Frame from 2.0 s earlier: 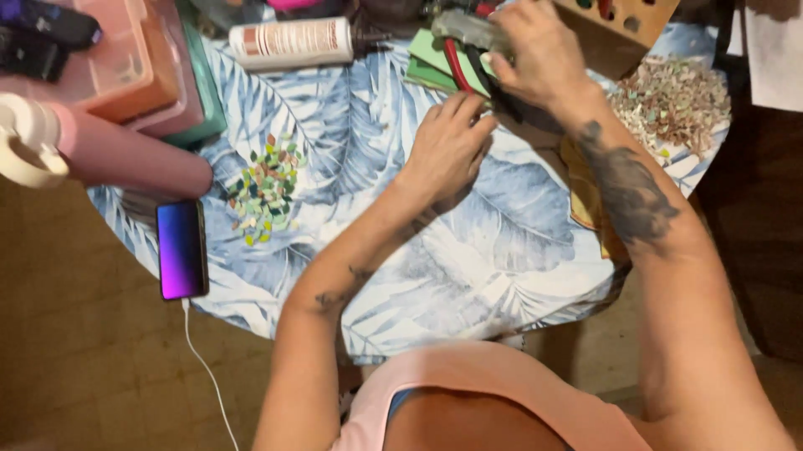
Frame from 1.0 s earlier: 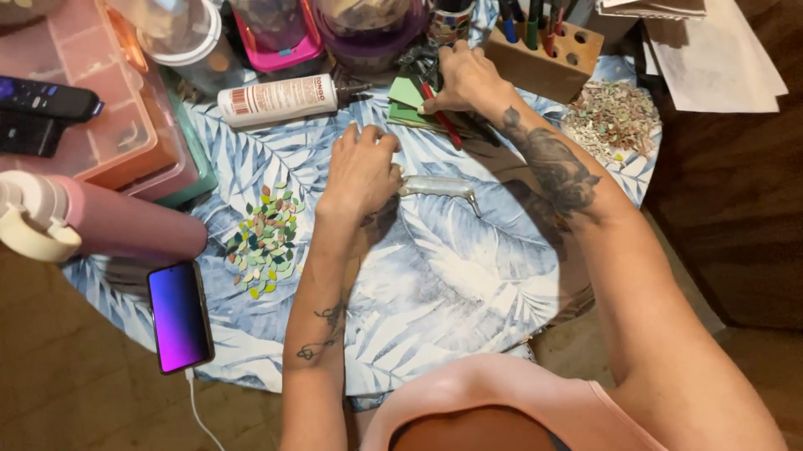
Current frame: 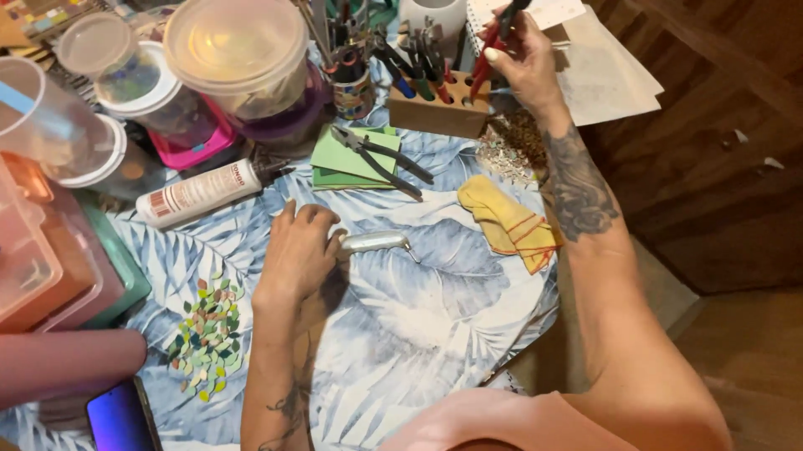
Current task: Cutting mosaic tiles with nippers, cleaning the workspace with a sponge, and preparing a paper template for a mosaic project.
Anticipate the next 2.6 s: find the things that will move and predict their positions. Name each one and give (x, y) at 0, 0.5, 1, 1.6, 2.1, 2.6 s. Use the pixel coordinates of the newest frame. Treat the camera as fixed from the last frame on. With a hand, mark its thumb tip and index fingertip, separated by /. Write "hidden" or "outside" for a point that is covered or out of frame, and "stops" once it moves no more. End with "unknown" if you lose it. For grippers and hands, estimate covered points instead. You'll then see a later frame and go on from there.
red-handled tile nippers: (494, 44) (477, 65) hidden hidden hidden hidden
black-handled pliers: (376, 157) (376, 157) (373, 159) (364, 160) (382, 177) (382, 177)
yellow cloth with red stitching: (508, 222) (508, 222) (508, 222) (508, 222) (496, 221) (472, 285)
left hand: (339, 235)/(335, 221) (345, 233)/(340, 221) (343, 238)/(336, 224) (359, 195)/(332, 164) (354, 256)/(345, 229) (344, 243)/(343, 235)
right hand: (490, 49)/(492, 15) (467, 78)/(472, 43) (402, 177)/(408, 135) (401, 171)/(389, 138) (457, 207)/(455, 171) (459, 306)/(437, 296)

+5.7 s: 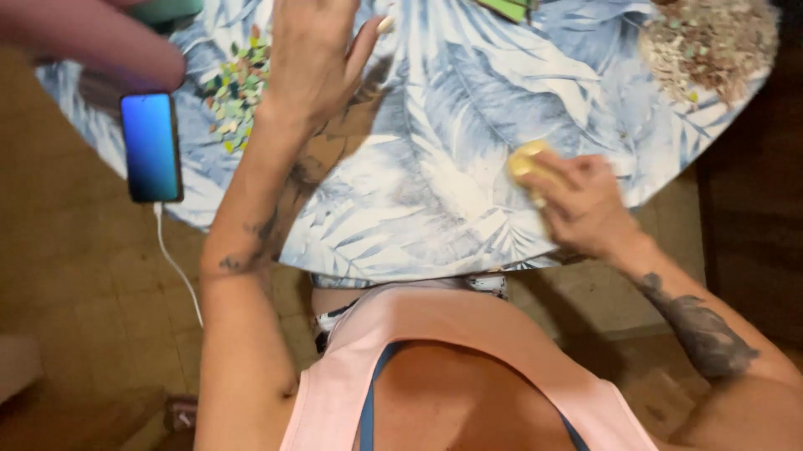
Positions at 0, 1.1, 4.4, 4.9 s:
yellow cloth with red stitching: (542, 169) (434, 182) (615, 116) (615, 116)
right hand: (545, 193)/(524, 171) (445, 207)/(414, 189) (541, 118)/outside (597, 127)/(543, 62)

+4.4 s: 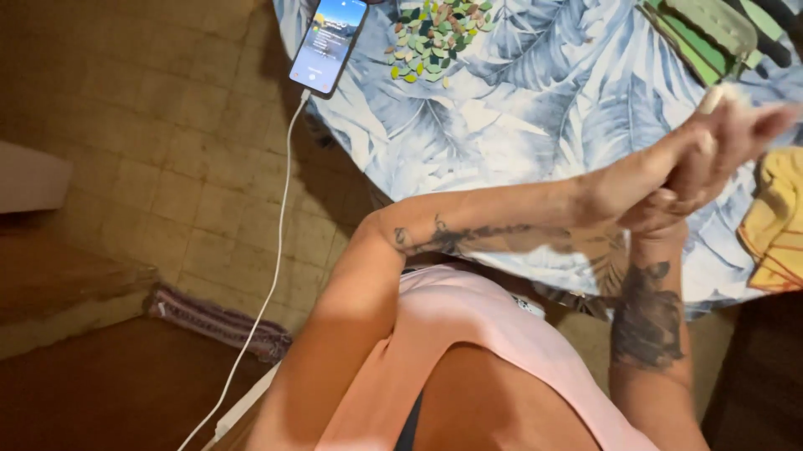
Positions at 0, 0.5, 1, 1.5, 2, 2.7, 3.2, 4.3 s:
pile of leaf-shaped mosaic tiles: (438, 35) (438, 35) (438, 35) (466, 21) (458, 21) (445, 41) (499, 72) (512, 87)
left hand: (739, 107)/(768, 112) (732, 207)/(800, 156) (645, 123)/(704, 97) (457, 70)/(447, 5) (477, 75)/(456, 16) (467, 82)/(430, 20) (512, 115)/(487, 49) (483, 138)/(466, 54)
right hand: (747, 174)/outside (787, 206)/outside (700, 126)/(742, 63) (519, 66)/(519, 15) (476, 55)/(461, 13) (453, 62)/(436, 18) (507, 100)/(491, 51) (574, 73)/(581, 26)

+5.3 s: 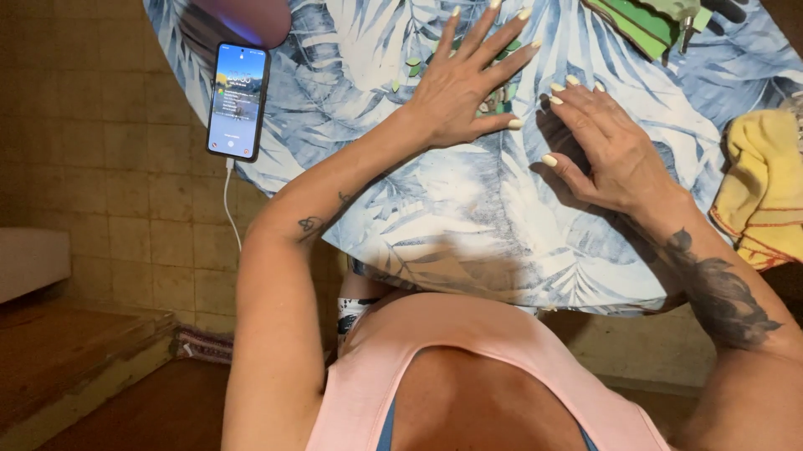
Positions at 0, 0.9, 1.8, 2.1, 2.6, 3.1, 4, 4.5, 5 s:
pile of leaf-shaped mosaic tiles: (470, 78) (487, 73) (487, 58) (501, 52) (508, 34) (511, 51) (515, 83) stops
worn off-white sanding sheet: hidden hidden hidden hidden hidden outside hidden hidden (691, 262)
left hand: (523, 120)/(538, 47) (512, 139)/(502, 39) (455, 128)/(426, 47) (460, 111)/(459, 44) (451, 100)/(447, 26) outside (455, 176)/(479, 142) (423, 183)/(440, 155) (364, 201)/(374, 174)
right hand: (547, 157)/(554, 103) (540, 161)/(544, 104) (490, 178)/(476, 104) (478, 191)/(465, 116) (482, 155)/(476, 82) (471, 86)/(488, 1) outside unknown

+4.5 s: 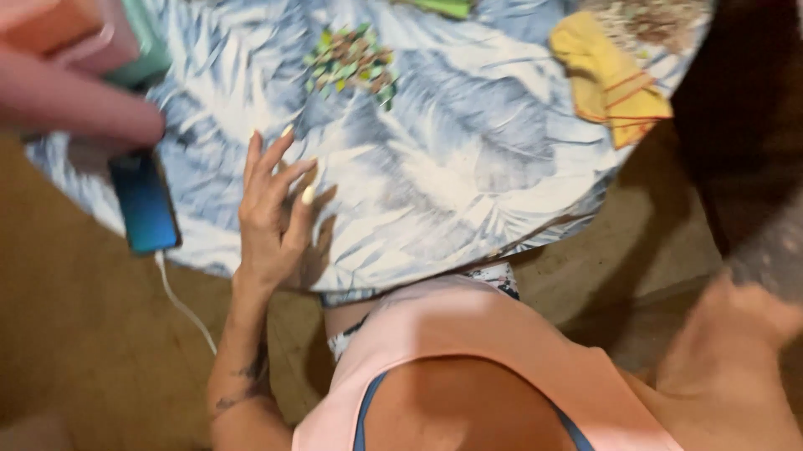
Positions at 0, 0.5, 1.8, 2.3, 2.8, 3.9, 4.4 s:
worn off-white sanding sheet: hidden (594, 162) (408, 216) (388, 178) (411, 192) (412, 194) (395, 157)
left hand: (309, 193)/(313, 165) (277, 234)/(276, 208) (371, 121)/(355, 106) (361, 81)/(363, 80) (385, 112)/(384, 115) (356, 98)/(365, 101) (337, 59)/(351, 58)

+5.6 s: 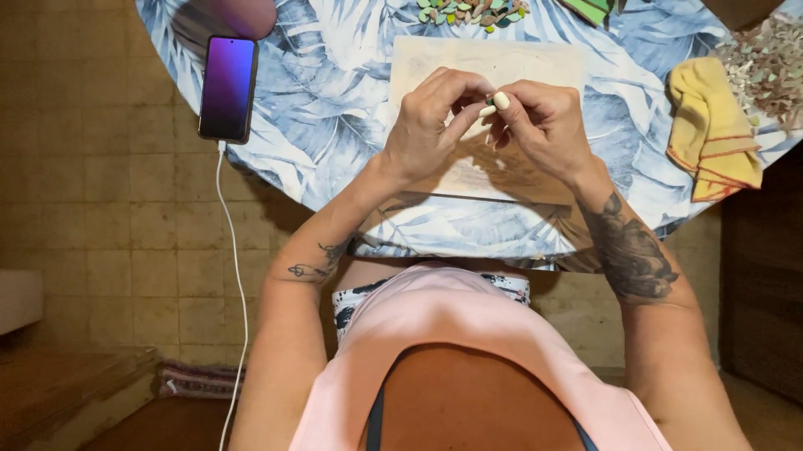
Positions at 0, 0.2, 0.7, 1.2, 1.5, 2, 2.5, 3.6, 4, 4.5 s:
small dark green mosaic tile: (489, 100) (485, 101) (468, 135) hidden hidden hidden hidden (456, 136) (451, 135) hidden
left hand: (488, 103)/(490, 92) (480, 100)/(484, 91) (460, 156)/(450, 141) (452, 265)/(443, 201) (450, 264)/(440, 201) (446, 271)/(439, 207) (442, 268)/(437, 206) (444, 156)/(444, 112) (446, 149)/(451, 126) (435, 240)/(426, 203)
right hand: (495, 97)/(484, 111) (490, 96)/(483, 119) (473, 132)/(483, 157) (419, 154)/(439, 158) (465, 191)/(471, 188) (420, 167)/(428, 163) (398, 160)/(404, 155) (465, 138)/(472, 155) (455, 134)/(462, 158) (458, 184)/(469, 179)

